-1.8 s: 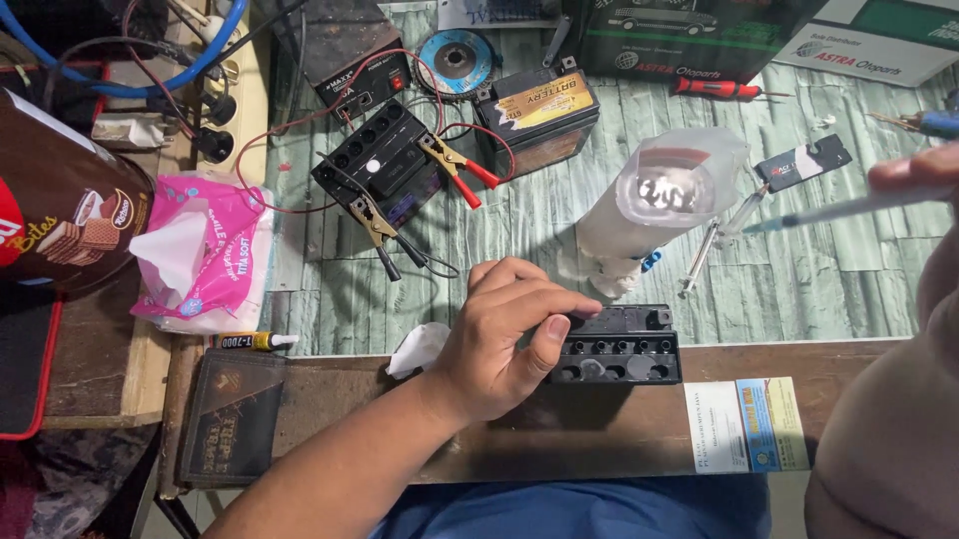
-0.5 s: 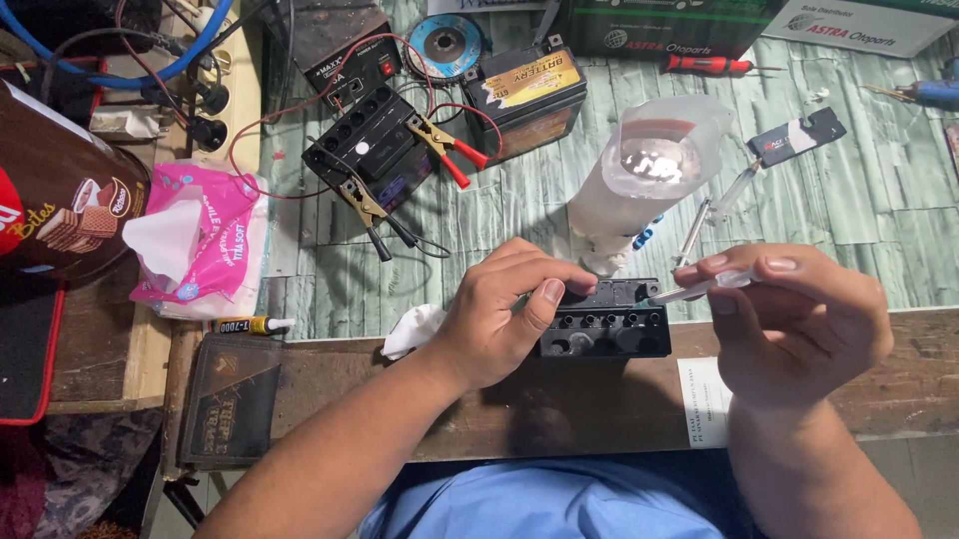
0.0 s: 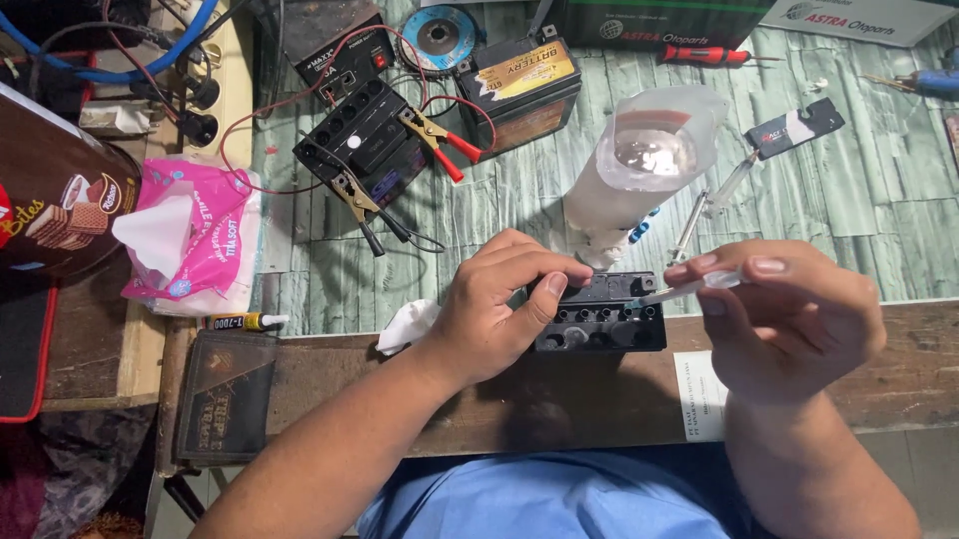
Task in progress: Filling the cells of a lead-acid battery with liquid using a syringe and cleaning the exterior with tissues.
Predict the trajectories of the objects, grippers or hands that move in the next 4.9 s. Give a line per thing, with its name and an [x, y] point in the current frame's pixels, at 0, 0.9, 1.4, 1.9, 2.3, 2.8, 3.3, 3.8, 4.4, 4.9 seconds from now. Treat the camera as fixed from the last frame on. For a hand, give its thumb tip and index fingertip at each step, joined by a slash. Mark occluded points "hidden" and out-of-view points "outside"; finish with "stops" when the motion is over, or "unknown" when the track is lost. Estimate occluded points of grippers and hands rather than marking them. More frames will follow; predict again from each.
thin clear syringe with white plunger and teal needle hub: [694, 286] [642, 295] [642, 294] [646, 295] [648, 295] [651, 293] [653, 294] [654, 295] [644, 297] [653, 299]
left hand: [561, 278]/[584, 278] [621, 317]/[622, 298] stops
right hand: [710, 290]/[764, 273] [650, 308]/[673, 291] [654, 304]/[687, 282] [670, 304]/[718, 281] [683, 286]/[743, 282] [702, 272]/[775, 279] [719, 264]/[789, 273] [737, 263]/[817, 274] [684, 328]/[727, 242] [644, 334]/[703, 256]

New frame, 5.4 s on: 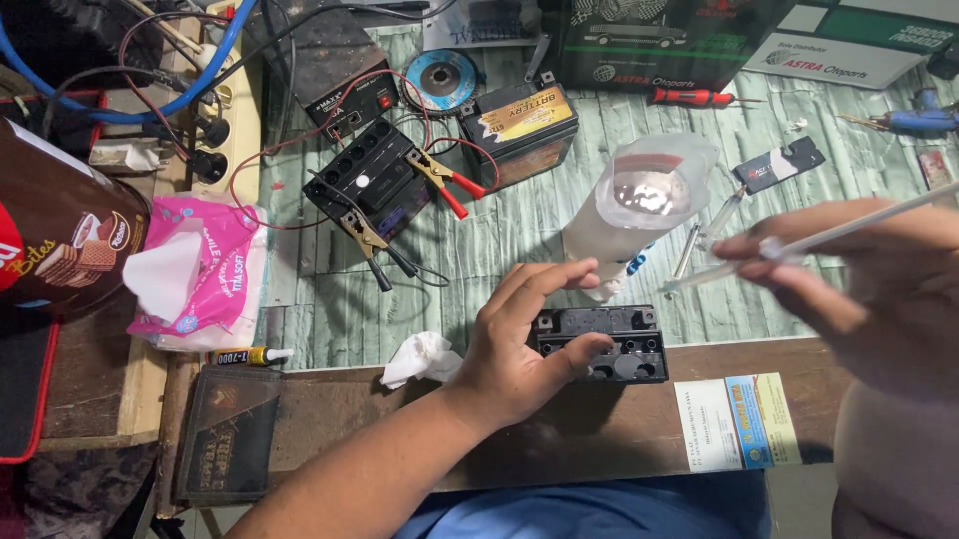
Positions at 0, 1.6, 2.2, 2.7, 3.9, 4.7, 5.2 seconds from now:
thin clear syringe with white plunger and teal needle hub: [767, 255] [763, 131] [748, 137] [828, 227] [636, 337] [647, 338] [653, 339]
left hand: [604, 342]/[590, 266] [588, 326]/[596, 273] [584, 320]/[596, 274] [561, 308]/[596, 278] [615, 347]/[621, 332] [618, 345]/[632, 331] [620, 344]/[630, 335]
right hand: [760, 277]/[804, 215] [783, 105]/[861, 60] [791, 107]/[833, 90] [920, 263]/[878, 217] [645, 358]/[657, 326] [679, 344]/[700, 330] [702, 332]/[753, 335]

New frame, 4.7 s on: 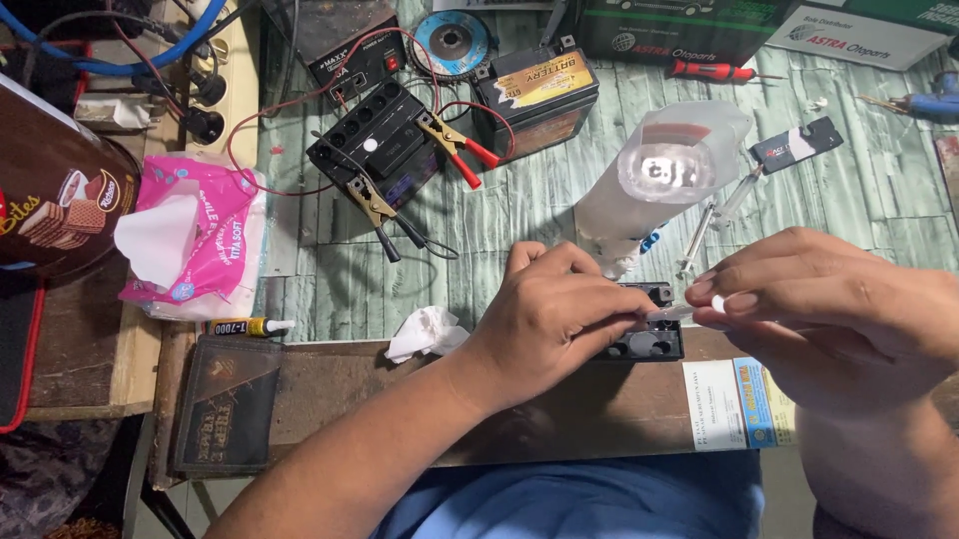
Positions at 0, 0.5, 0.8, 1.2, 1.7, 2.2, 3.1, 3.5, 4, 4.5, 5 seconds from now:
thin clear syringe with white plunger and teal needle hub: [671, 313] [678, 314] [680, 313] [679, 313] [718, 310] [739, 322] [727, 326] [724, 327] [724, 326] [726, 330] [739, 331]
left hand: [637, 321]/[653, 307] [638, 320]/[651, 311] [639, 320]/[652, 313] [638, 322]/[651, 311] [665, 320]/[680, 303] [677, 321]/[700, 308] [674, 327]/[697, 312] [679, 326]/[698, 314] [682, 326]/[706, 317] stops
right hand: [709, 319]/[732, 303] [735, 307]/[793, 309] [754, 305]/[826, 309] [765, 308]/[799, 300] [749, 331]/[858, 280] [771, 337]/[896, 301] [731, 340]/[787, 331] [741, 346]/[768, 335] [776, 332]/[774, 328] [788, 337]/[785, 345] [824, 317]/[839, 373]

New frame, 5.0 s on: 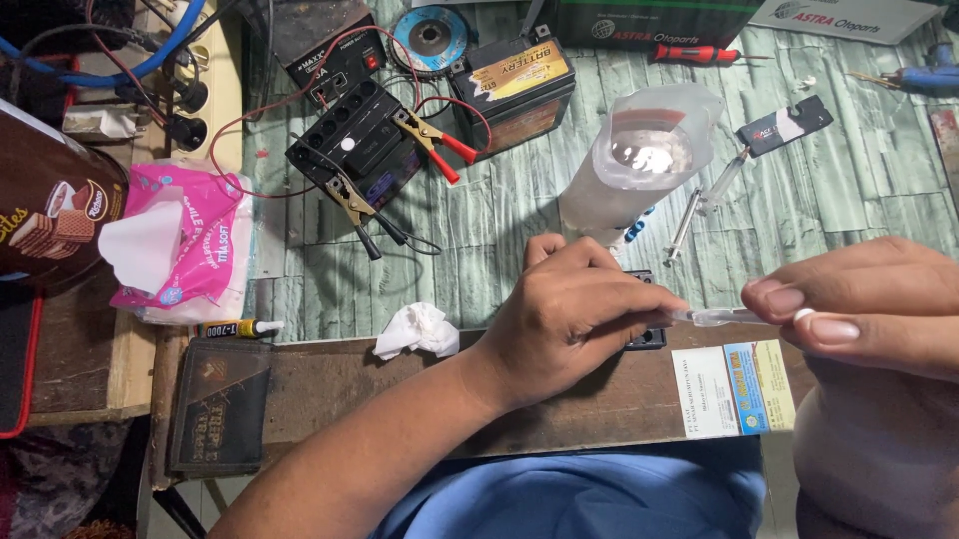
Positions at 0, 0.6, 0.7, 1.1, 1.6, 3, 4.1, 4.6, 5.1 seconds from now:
thin clear syringe with white plunger and teal needle hub: [712, 316] [712, 321] [712, 318] [712, 302] [843, 105] [832, 253] [685, 286] stops
left hand: [661, 315]/[678, 305] [664, 316]/[680, 306] [663, 316]/[680, 304] [658, 311]/[671, 294] [635, 297]/[629, 236] [611, 279]/[639, 255] [654, 299]/[668, 287] stops
right hand: [791, 298]/[808, 354] [774, 324]/[817, 349] [774, 328]/[821, 346] [705, 328]/[836, 282] outside/[956, 19] [891, 256]/[908, 228] [714, 282]/[711, 269] [712, 282]/[728, 268] [711, 290]/[747, 265]

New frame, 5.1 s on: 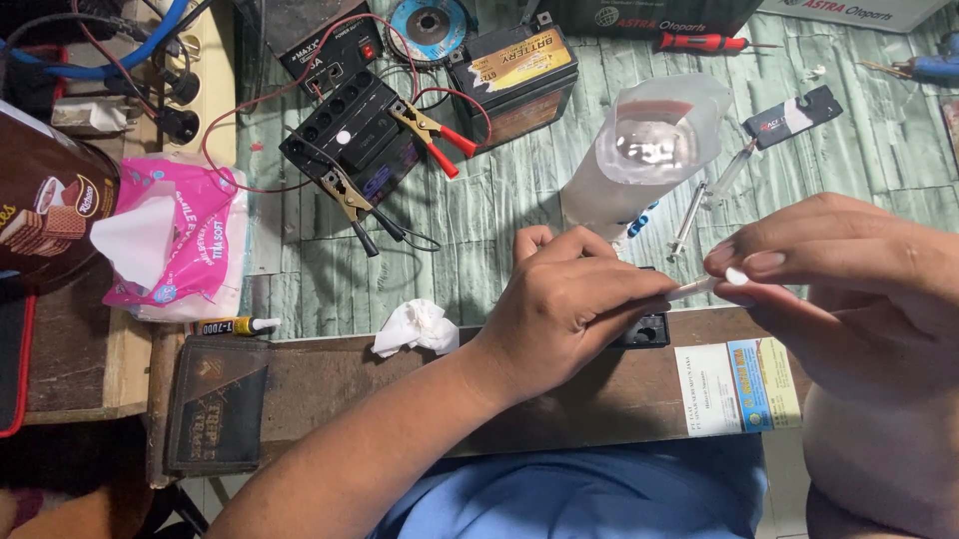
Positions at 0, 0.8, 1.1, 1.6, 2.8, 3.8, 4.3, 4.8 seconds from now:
thin clear syringe with white plunger and teal needle hub: [694, 287] [707, 287] [717, 286] [720, 286] [823, 66] [812, 113] [672, 441] [576, 381]
left hand: [659, 303]/[674, 288] [660, 304]/[673, 293] [659, 303]/[671, 293] [660, 301]/[676, 290] [663, 316]/[616, 195] [643, 295]/[611, 199] [658, 397]/[662, 385] [571, 378]/[587, 370]
right hand: [717, 291]/[756, 266] [779, 267]/[848, 247] [841, 259]/[900, 223] [843, 259]/[869, 232] [921, 36]/[909, 28] [872, 109]/[912, 89] [656, 482]/[680, 505] [554, 459]/[529, 454]

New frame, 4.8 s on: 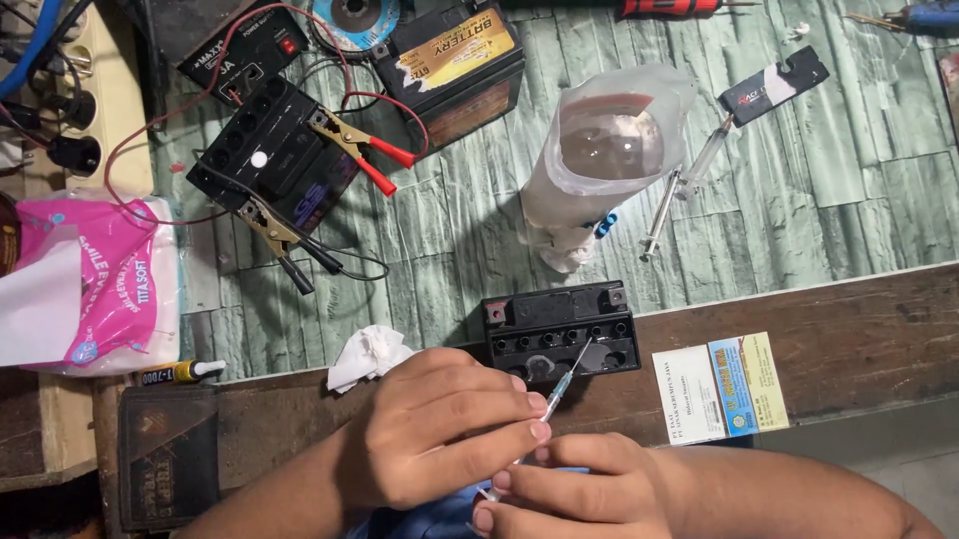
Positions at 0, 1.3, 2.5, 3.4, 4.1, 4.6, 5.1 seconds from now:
thin clear syringe with white plunger and teal needle hub: [532, 434] [497, 383] [507, 355] [493, 356] [541, 428] [734, 361] [716, 353]
left hand: [519, 447]/[540, 430] [523, 380]/[512, 376] [501, 367]/[496, 356] [496, 365]/[486, 366] [513, 433]/[535, 427] [535, 408]/[490, 273] [541, 398]/[515, 275]
right hand: [516, 515]/[487, 514] [610, 410]/[594, 420] [575, 432]/[536, 422] [557, 428]/[582, 472] [530, 466]/[554, 410] [704, 371]/[826, 353] [686, 364]/[827, 343]

